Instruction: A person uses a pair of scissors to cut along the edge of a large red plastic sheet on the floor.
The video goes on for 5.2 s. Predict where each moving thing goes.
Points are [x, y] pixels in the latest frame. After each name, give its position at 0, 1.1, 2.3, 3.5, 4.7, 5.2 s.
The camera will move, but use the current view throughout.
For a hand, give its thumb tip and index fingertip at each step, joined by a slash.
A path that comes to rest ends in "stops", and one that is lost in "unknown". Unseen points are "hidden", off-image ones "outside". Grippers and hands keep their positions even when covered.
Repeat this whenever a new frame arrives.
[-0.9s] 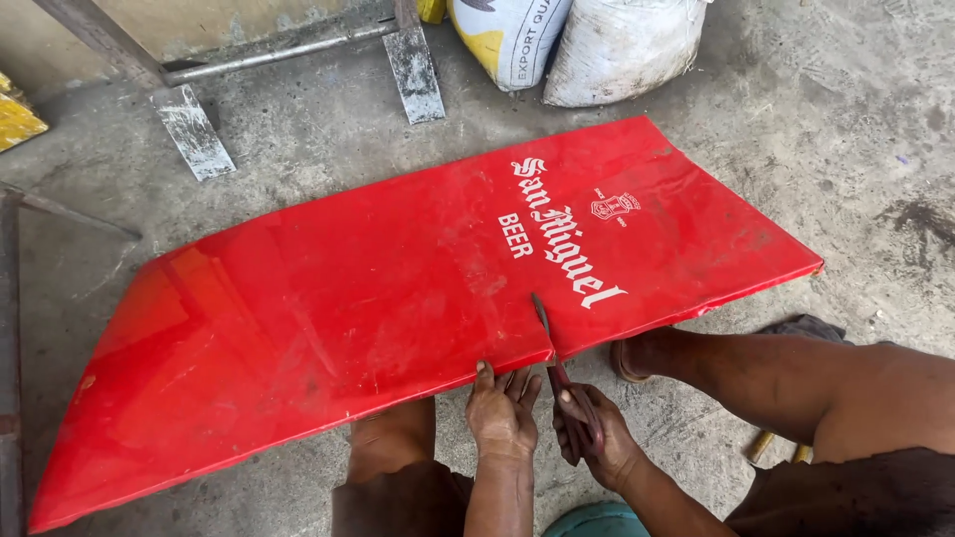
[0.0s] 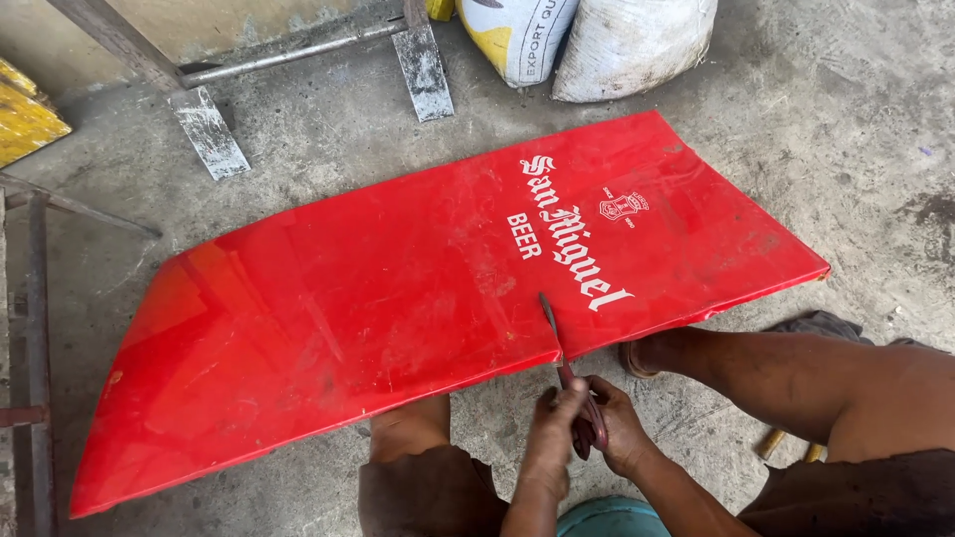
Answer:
left hand: [574, 380]/[567, 384] [588, 392]/[577, 393] [489, 363]/[508, 358] [486, 363]/[501, 356] [588, 387]/[573, 385] [582, 390]/[575, 385]
right hand: [566, 397]/[568, 396] [601, 375]/[569, 394] [562, 407]/[561, 399] [560, 384]/[566, 383] [583, 375]/[560, 386] [580, 371]/[560, 385]

